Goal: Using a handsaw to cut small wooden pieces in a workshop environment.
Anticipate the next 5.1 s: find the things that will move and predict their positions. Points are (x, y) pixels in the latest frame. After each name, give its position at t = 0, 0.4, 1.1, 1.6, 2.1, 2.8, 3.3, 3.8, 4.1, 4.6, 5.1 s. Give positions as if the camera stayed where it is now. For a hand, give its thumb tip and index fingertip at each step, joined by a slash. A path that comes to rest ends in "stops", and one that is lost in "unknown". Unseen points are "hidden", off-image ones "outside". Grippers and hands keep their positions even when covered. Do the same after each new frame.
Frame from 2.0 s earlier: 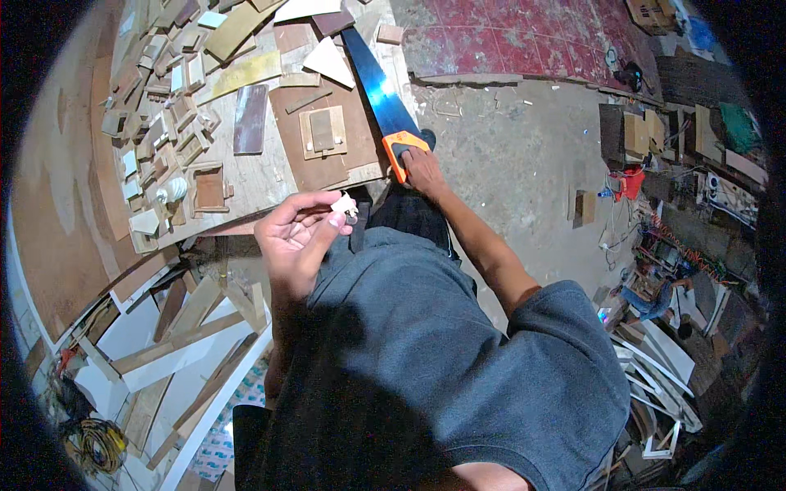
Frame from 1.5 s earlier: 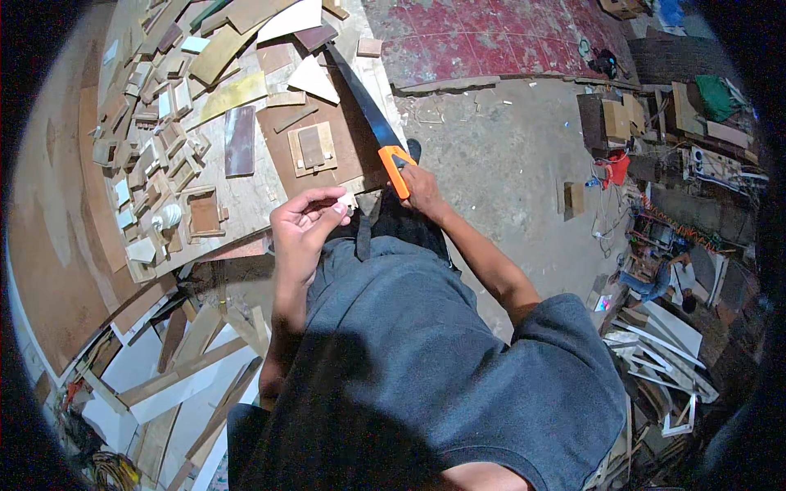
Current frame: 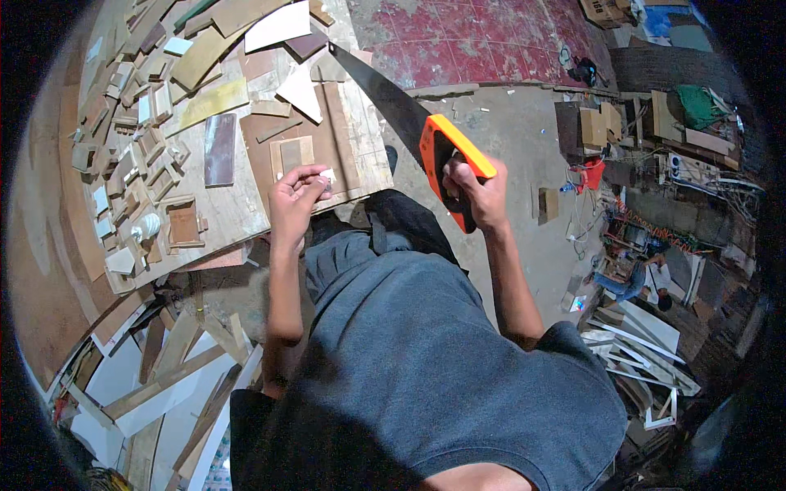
handsaw with orange handle: (410, 123) (457, 130) (432, 144) (417, 137) (409, 138) (404, 136) (405, 137) (405, 138) (404, 138) (403, 132) (411, 127)
tiny pale wood piece: (327, 177) (355, 157) (372, 142) (376, 143) (377, 143) (375, 145) (377, 143) (377, 142) (376, 142) hidden hidden
left hand: (323, 179)/(325, 169) (350, 157)/(353, 150) (372, 141)/(372, 139) stops
right hand: (455, 164)/(452, 173) (545, 194)/(513, 199) (448, 171)/(445, 182) (432, 168)/(429, 182) (425, 173)/(422, 185) (419, 174)/(418, 181) (420, 175)/(420, 184) (418, 176)/(418, 184) (417, 177)/(417, 182) (418, 163)/(420, 177) (426, 143)/(432, 160)

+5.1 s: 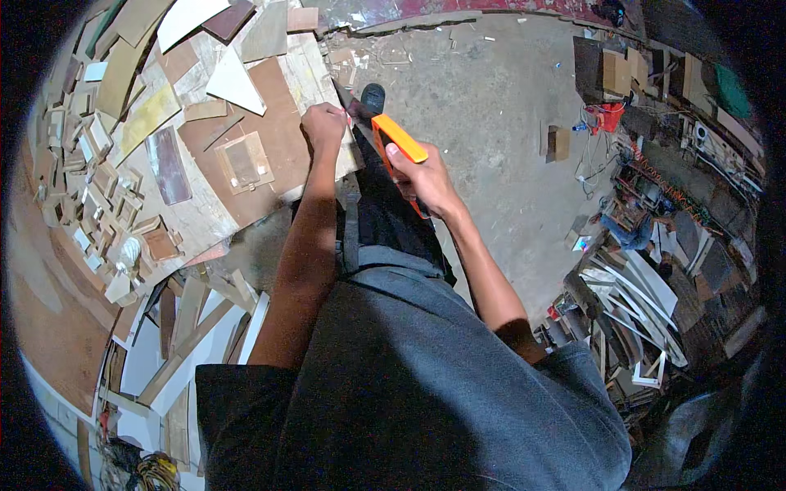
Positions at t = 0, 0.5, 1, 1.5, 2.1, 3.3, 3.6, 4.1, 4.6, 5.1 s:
handsaw with orange handle: (367, 123) (365, 119) (372, 107) (348, 98) (353, 106) (363, 98) (374, 114) (363, 125) (357, 126) (355, 125)
left hand: (337, 113)/(337, 112) (338, 115)/(337, 113) (337, 118)/(332, 120) (341, 120)/(334, 119) (352, 125)/(347, 119) (341, 124)/(342, 119) (333, 111)/(332, 110) stops
right hand: (387, 147)/(397, 165) (381, 143)/(385, 164) (371, 137)/(376, 143) (343, 114)/(350, 118) (354, 123)/(359, 126) (364, 124)/(370, 123) (377, 140)/(383, 143) (374, 150)/(376, 158) (371, 157)/(373, 160) (369, 152)/(375, 165)

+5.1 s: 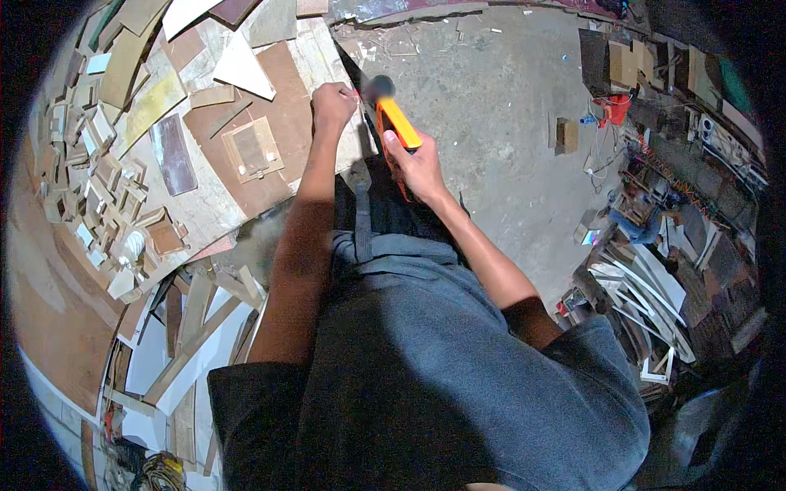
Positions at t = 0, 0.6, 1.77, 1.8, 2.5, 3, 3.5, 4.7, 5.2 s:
handsaw with orange handle: (372, 106) (369, 97) (389, 103) (389, 103) (393, 98) (409, 90) (395, 119) (363, 133) (362, 128)
tiny pale wood piece: (354, 95) hidden hidden hidden (264, 102) hidden hidden hidden hidden
short tan wooden slat: (212, 96) (212, 96) (212, 96) (212, 96) (212, 96) (212, 96) (212, 96) (212, 91) (194, 107)
left hand: (352, 97)/(351, 95) (351, 94)/(352, 96) (361, 103)/(356, 93) (361, 102)/(357, 94) (279, 103)/(271, 101) (208, 151)/(204, 147) (262, 166)/(244, 172) (219, 98)/(203, 81) (241, 134)/(215, 131)
right hand: (387, 133)/(392, 147) (379, 119)/(382, 132) (418, 115)/(420, 133) (420, 115)/(421, 133) (431, 115)/(434, 133) (429, 122)/(434, 138) (408, 188)/(419, 193) (389, 222)/(403, 218) (396, 216)/(396, 206)

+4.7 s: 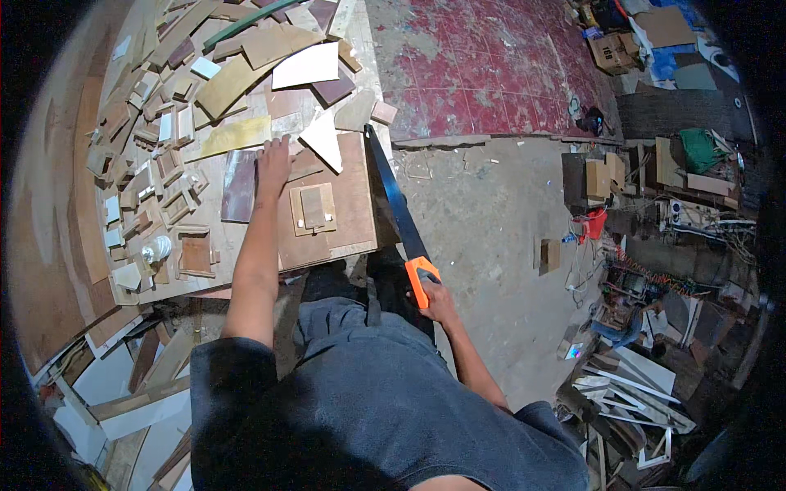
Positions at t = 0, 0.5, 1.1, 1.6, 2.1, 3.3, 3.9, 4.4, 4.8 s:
handsaw with orange handle: (402, 218) (399, 217) (385, 209) (374, 206) (371, 201) (358, 210) stops
small wooden box model with raised panel: (313, 207) (313, 207) (313, 207) (313, 206) (299, 218) (299, 299) (263, 303) (270, 274) (260, 203)
short tan wooden slat: (292, 149) (275, 154) (275, 154) (275, 154) (275, 154) (275, 154) (275, 154) (275, 154) hidden
left hand: (294, 157)/(288, 137) (301, 195)/(278, 185) (336, 224)/(290, 203) (335, 223)/(291, 208) (312, 239)/(263, 216) (307, 342)/(228, 256) (268, 343)/(213, 262) (266, 334)/(217, 250) (289, 257)/(260, 246)
right hand: (410, 296)/(421, 294) (413, 296)/(414, 287) (378, 285)/(379, 272) (365, 286)/(367, 272) (357, 286)/(366, 276) (340, 329)/(327, 220) (324, 320)/(298, 244) (307, 272)/(304, 232) (287, 207)/(291, 178)

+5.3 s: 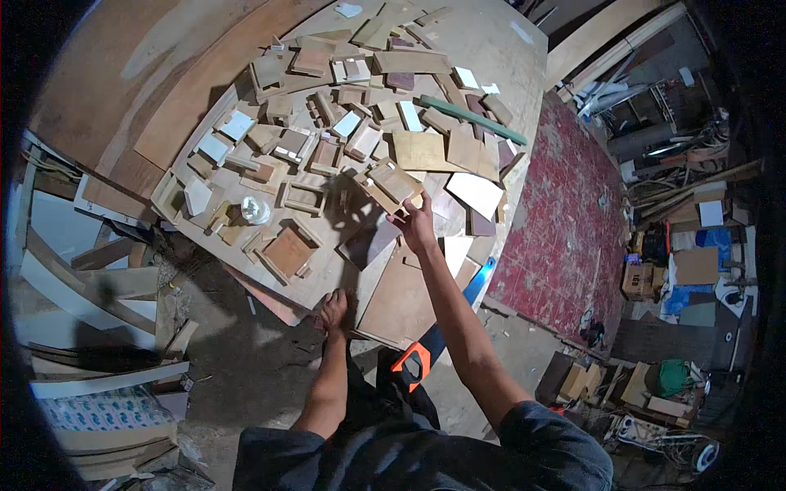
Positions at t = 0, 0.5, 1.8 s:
small wooden box model with raised panel: (391, 187) (377, 130) (428, 111)
right hand: (402, 200)/(412, 185) (390, 141)/(403, 132) (438, 117)/(444, 115)

